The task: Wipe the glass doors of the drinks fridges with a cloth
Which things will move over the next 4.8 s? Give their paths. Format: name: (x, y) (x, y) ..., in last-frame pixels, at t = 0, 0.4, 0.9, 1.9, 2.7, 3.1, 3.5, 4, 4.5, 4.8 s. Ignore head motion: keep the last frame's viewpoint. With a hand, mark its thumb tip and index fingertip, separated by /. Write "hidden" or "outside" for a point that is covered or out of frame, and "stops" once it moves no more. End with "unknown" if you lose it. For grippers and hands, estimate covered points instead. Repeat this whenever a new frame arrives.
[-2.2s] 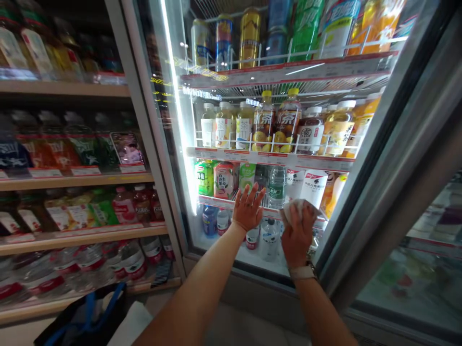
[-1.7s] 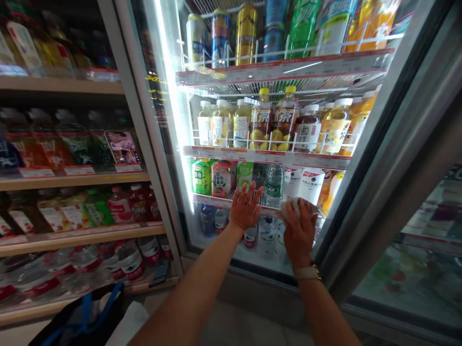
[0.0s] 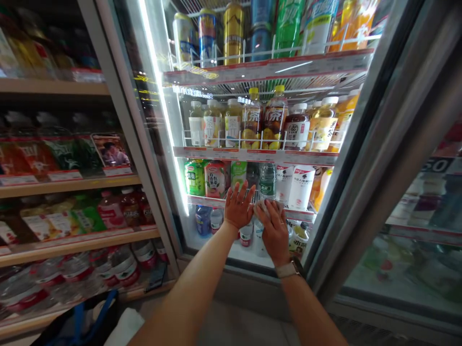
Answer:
white cleaning cloth: (269, 210) (319, 206) (262, 210) (261, 210) (243, 205) (219, 208) (211, 151) (217, 223) (201, 160) (201, 183)
left hand: (252, 204)/(253, 188) (252, 204)/(253, 188) (252, 204)/(253, 188) (251, 203)/(253, 188) (200, 193)/(191, 178) stops
right hand: (270, 222)/(257, 207) (308, 214)/(325, 199) (260, 224)/(252, 208) (261, 223)/(252, 209) (239, 219)/(230, 205) (228, 219)/(210, 210) (214, 166)/(198, 151) (227, 233)/(208, 228) (208, 173)/(188, 164) (209, 196)/(190, 189)

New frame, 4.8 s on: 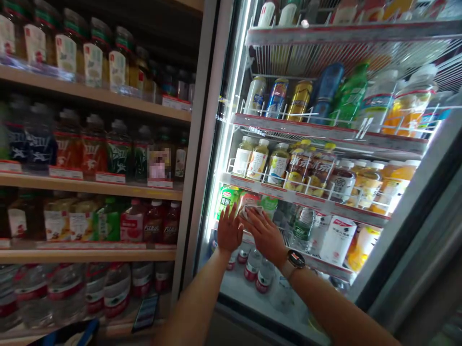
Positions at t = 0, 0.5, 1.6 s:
white cleaning cloth: (250, 214) (257, 247) (346, 282)
left hand: (241, 225)/(241, 209) (239, 225)/(241, 209) (253, 233)/(250, 215)
right hand: (255, 229)/(239, 218) (267, 257)/(249, 251) (351, 300)/(339, 283)

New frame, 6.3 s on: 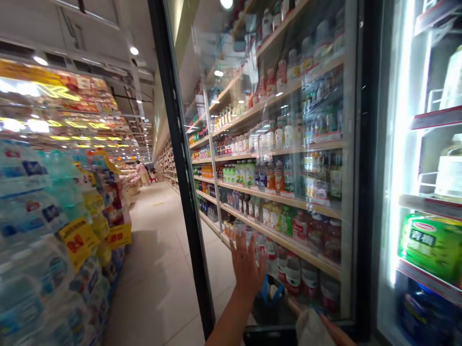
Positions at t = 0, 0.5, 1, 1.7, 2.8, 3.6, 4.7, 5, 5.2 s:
white cleaning cloth: hidden (313, 268) (298, 225) (298, 231) (302, 240) (294, 244) (333, 231) (323, 235) (317, 244)
glass fridge door: (271, 149) (270, 155) (278, 162) (273, 165) (276, 165) (262, 164) (259, 167) (262, 169) (264, 170)
left hand: (257, 251)/(253, 235) (272, 229)/(268, 212) (270, 230)/(267, 213) (271, 229)/(269, 215) (283, 245)/(278, 230) stops

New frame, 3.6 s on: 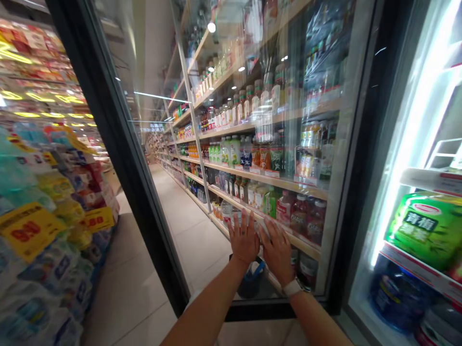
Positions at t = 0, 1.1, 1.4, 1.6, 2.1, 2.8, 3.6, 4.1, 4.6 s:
white cleaning cloth: (269, 231) (314, 216) (302, 220) (295, 231) (286, 220) (287, 232) (293, 234) (310, 226) (321, 220)
glass fridge door: (235, 135) (232, 139) (234, 140) (237, 143) (241, 141) (237, 144) (243, 149) (240, 145) (243, 143)
left hand: (255, 230)/(251, 215) (256, 231)/(253, 215) (257, 230)/(254, 215) (257, 230)/(254, 214) (261, 234)/(265, 219) (267, 241)/(270, 226) (286, 225)/(293, 209) (288, 226)/(294, 210) (270, 220)/(274, 202)
right hand: (266, 240)/(256, 227) (304, 223)/(322, 209) (294, 233)/(303, 217) (289, 239)/(290, 222) (280, 231)/(284, 215) (284, 242)/(280, 228) (290, 246)/(291, 231) (301, 236)/(310, 220) (310, 230)/(323, 216)

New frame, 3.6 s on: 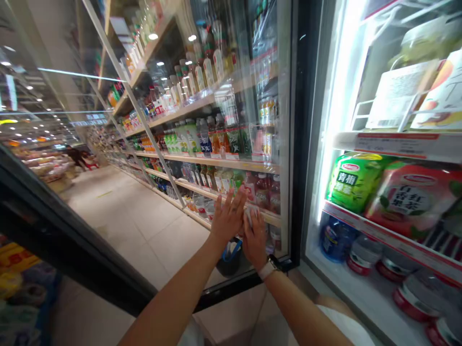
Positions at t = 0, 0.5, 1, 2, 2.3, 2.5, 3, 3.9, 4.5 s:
white cleaning cloth: (250, 217) (264, 205) (273, 198) (242, 212) (278, 200) (242, 215) (267, 204) (232, 222) (266, 205)
left hand: (243, 210)/(246, 193) (244, 210)/(247, 193) (225, 209)/(224, 191) (224, 209)/(225, 192) (224, 210)/(226, 192) (225, 213)/(229, 197) (226, 218)/(227, 201) (225, 219)/(227, 202) unknown
right hand: (250, 229)/(246, 215) (258, 217)/(263, 201) (264, 210)/(273, 194) (241, 226)/(235, 211) (269, 210)/(280, 194) (241, 228)/(238, 213) (259, 215)/(267, 198) (231, 234)/(226, 219) (258, 215)/(267, 199)

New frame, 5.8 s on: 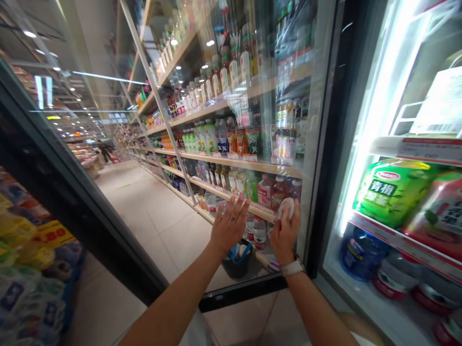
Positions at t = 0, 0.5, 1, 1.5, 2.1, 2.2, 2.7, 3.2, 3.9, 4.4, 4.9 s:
white cleaning cloth: (286, 210) (259, 222) (306, 204) (268, 211) (254, 218) (254, 218) (284, 210) (285, 207) (267, 211) (268, 210) (307, 204)
right hand: (279, 220)/(287, 203) (252, 233)/(252, 217) (296, 213)/(307, 196) (266, 224)/(264, 207) (250, 231)/(249, 214) (250, 231)/(245, 215) (272, 218)/(284, 203) (278, 217)/(283, 200) (264, 224)/(264, 206) (262, 223)/(266, 205) (297, 212)/(308, 195)

